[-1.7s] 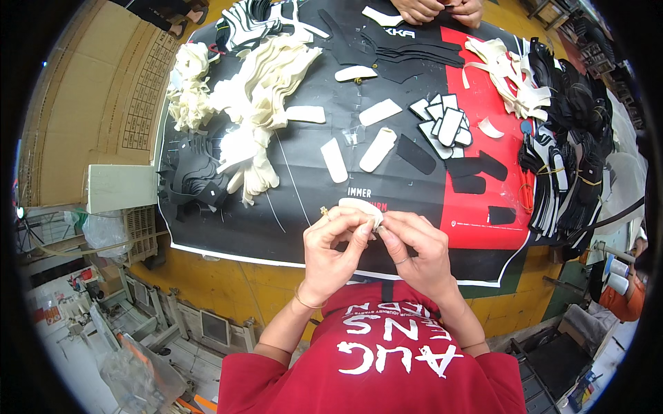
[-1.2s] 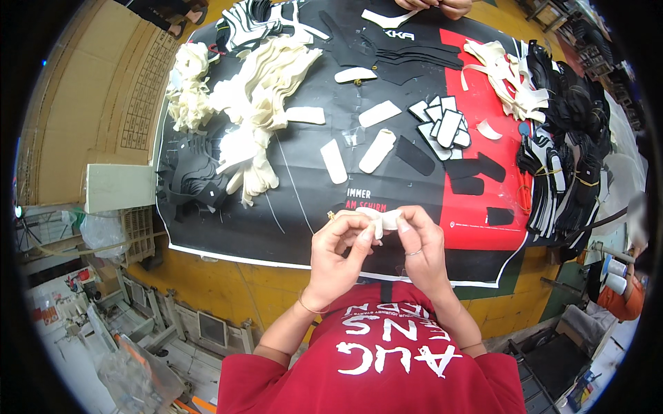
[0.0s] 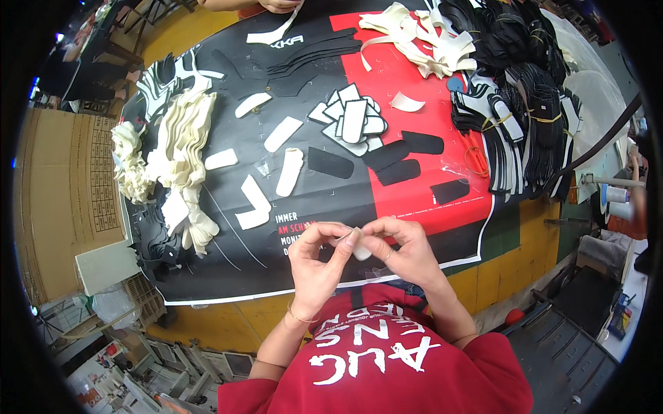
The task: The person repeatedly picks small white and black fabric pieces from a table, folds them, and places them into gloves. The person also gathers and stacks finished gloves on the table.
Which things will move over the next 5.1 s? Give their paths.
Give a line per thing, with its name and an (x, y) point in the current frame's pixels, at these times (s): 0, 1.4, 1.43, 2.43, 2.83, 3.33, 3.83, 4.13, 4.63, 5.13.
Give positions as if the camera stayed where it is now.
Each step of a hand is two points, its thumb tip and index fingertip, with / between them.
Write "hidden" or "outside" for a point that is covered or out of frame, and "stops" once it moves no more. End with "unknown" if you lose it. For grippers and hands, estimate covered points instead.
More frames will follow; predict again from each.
white adhesive fabric strip: (359, 246) (366, 255) (366, 255) (357, 244) (353, 243) (347, 243) (346, 241) (343, 238) (340, 240) (401, 229)
left hand: (353, 236)/(351, 231) (354, 262)/(345, 214) (354, 262)/(344, 214) (352, 253)/(342, 223) (350, 249)/(344, 242) (344, 248)/(344, 235) (340, 248)/(340, 238) (341, 249)/(339, 239) (328, 250)/(327, 248) (242, 243)/(242, 237)
right hand: (362, 243)/(359, 234) (364, 268)/(365, 244) (364, 268)/(365, 244) (363, 253)/(358, 237) (360, 249)/(354, 237) (353, 250)/(349, 239) (350, 250)/(349, 237) (351, 250)/(352, 238) (369, 244)/(363, 242) (416, 228)/(402, 226)

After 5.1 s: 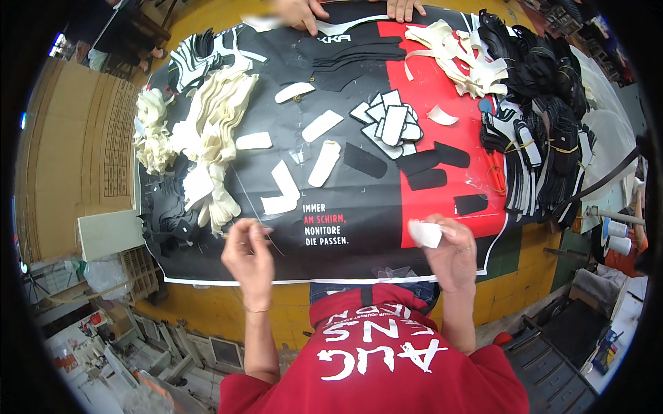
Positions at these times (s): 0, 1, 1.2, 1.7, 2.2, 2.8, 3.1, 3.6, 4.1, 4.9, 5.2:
white adhesive fabric strip: (425, 233) (383, 235) (422, 213) (400, 227) (382, 208) (382, 210) (381, 209) (381, 210) (377, 210) (380, 203) (378, 202)
black rounded fabric tab: (365, 160) (365, 160) (369, 165) (373, 222) (377, 212) (379, 214) (379, 214) (380, 210) (377, 210) (380, 204) (378, 203)
left hand: (262, 227)/(263, 222) (357, 217)/(361, 197) (366, 193)/(360, 160) (357, 234)/(355, 206) (343, 231)/(353, 207) (343, 232)/(354, 208) (345, 233)/(354, 206) (347, 234)/(362, 205) (343, 234)/(360, 205) (345, 225)/(361, 200) (344, 224)/(342, 199)
right hand: (438, 233)/(426, 230) (395, 239)/(393, 226) (426, 213)/(427, 206) (393, 221)/(395, 213) (375, 200)/(377, 200) (374, 200)/(377, 202) (373, 200)/(374, 200) (375, 202)/(385, 185) (389, 202)/(402, 185) (379, 238)/(398, 204) (382, 216)/(388, 193)

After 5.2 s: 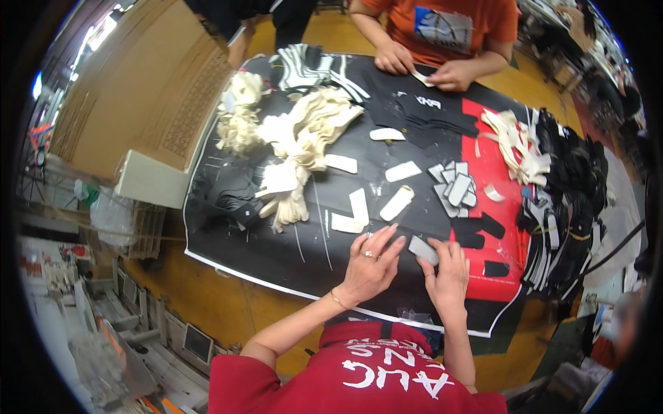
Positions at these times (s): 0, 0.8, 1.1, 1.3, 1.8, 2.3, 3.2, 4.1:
white adhesive fabric strip: (423, 249) (424, 184) stops
curled white fabric strip: (346, 224) (330, 205) stops
white adhesive fabric strip: hidden hidden hidden hidden (400, 279) (399, 282) (396, 277) (357, 261)
white adhesive fabric strip: (358, 205) (355, 205) (383, 233) (408, 254) (402, 281) (401, 284) (397, 282) (381, 221)
black rounded fabric tab: (423, 250) (424, 184) stops
left hand: (391, 259)/(400, 237) (327, 220)/(321, 196) (360, 246)/(366, 233) (378, 256)/(386, 253) (396, 272)/(395, 274) (394, 268)/(395, 271) (391, 259)/(394, 264) (350, 253)/(347, 237)
right hand: (423, 261)/(434, 243) (355, 214)/(365, 205) (390, 241)/(392, 238) (408, 263)/(410, 260) (395, 298)/(402, 272) (407, 286)/(404, 273) (403, 291)/(403, 267) (388, 235)/(397, 209)

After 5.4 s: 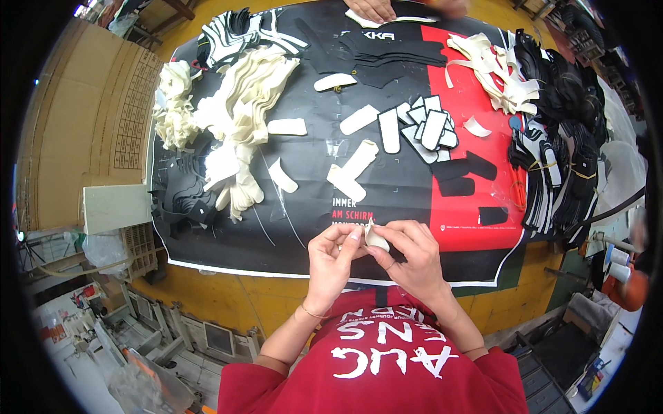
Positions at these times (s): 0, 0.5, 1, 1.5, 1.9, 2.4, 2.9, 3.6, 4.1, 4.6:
white adhesive fabric strip: (374, 237) (309, 208) (300, 202) stops
white adhesive fabric strip: (346, 183) (346, 182) (370, 240) (376, 249) (384, 240) (384, 254) (464, 241) (423, 238) (479, 236) (453, 222)
white adhesive fabric strip: hidden hidden hidden hidden hidden (379, 247) (384, 244) (360, 215) (346, 207) (346, 207)
black rounded fabric tab: (451, 169) (451, 169) (451, 169) (451, 169) (451, 169) (451, 169) (451, 169) (451, 169) (453, 166) (408, 218)
left hand: (356, 230)/(364, 229) (308, 206)/(299, 195) (350, 229)/(360, 226) (359, 243)/(367, 256) (372, 242)/(374, 238) (370, 234)/(374, 238) (365, 228)/(363, 231) (372, 206)/(372, 197) (435, 179)/(436, 164) (383, 236)/(390, 219)
right hand: (372, 250)/(379, 227) (353, 197)/(365, 184) (383, 254)/(379, 246) (383, 252)/(385, 233) (387, 245)/(396, 221) (388, 263)/(397, 256) (471, 232)/(460, 225) (421, 230)/(432, 204) (465, 229)/(466, 223) (444, 221)/(442, 205)

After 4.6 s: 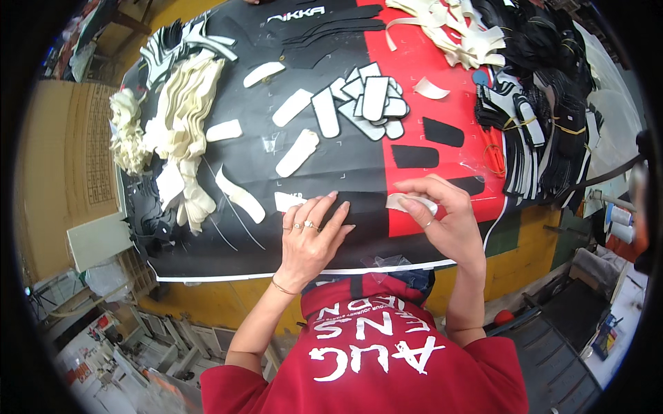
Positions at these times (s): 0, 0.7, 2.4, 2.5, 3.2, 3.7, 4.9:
white adhesive fabric strip: (411, 204) (364, 201) (363, 202) (363, 202) (376, 197) (346, 160) (330, 117)
white adhesive fabric strip: (291, 203) (291, 203) (291, 203) (291, 203) (291, 203) (291, 203) (341, 244)
black rounded fabric tab: (365, 204) (360, 206) (362, 202) (362, 202) (375, 198) (344, 161) (330, 117)
left hand: (345, 224)/(346, 206) (340, 223)/(338, 206) (332, 227)/(341, 199) (332, 227)/(341, 199) (345, 223)/(352, 196) (291, 201)/(279, 180) (342, 263)/(339, 243)
right hand: (403, 202)/(399, 185) (357, 199)/(360, 173) (385, 206)/(393, 192) (386, 207)/(391, 194) (391, 210)/(408, 182) (359, 180)/(367, 163) (348, 269)/(343, 244)

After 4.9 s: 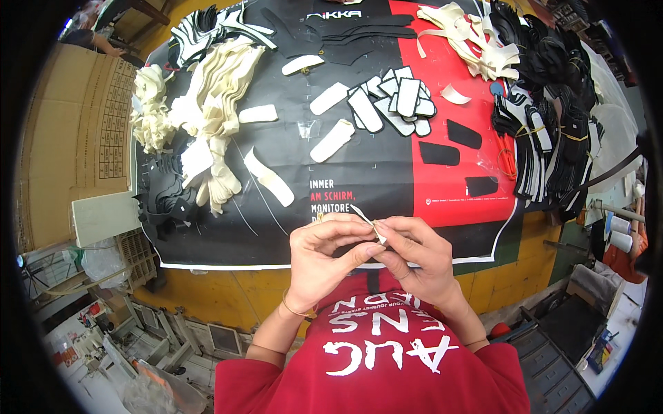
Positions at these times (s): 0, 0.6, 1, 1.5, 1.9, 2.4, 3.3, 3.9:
white adhesive fabric strip: (373, 228) (372, 221) (373, 221) (376, 221) (382, 229) (317, 175) stops
white adhesive fabric strip: (371, 223) (370, 216) (371, 215) (374, 211) (413, 217) (424, 200) (448, 198) (391, 182)
black rounded fabric tab: (439, 154) (439, 154) (439, 154) (439, 154) (439, 154) (439, 154) (403, 176) (388, 186)
left hand: (372, 247)/(371, 227) (368, 237)/(372, 221) (369, 236)/(372, 220) (371, 236)/(373, 223) (357, 238)/(362, 231) (415, 244)/(407, 198) (393, 217)/(393, 182) (375, 220)/(367, 188)
right hand: (377, 254)/(375, 227) (373, 260)/(377, 219) (374, 258)/(378, 219) (377, 255)/(379, 218) (430, 214)/(418, 214) (423, 222)/(413, 206) (443, 190)/(439, 184) (383, 176)/(386, 176)

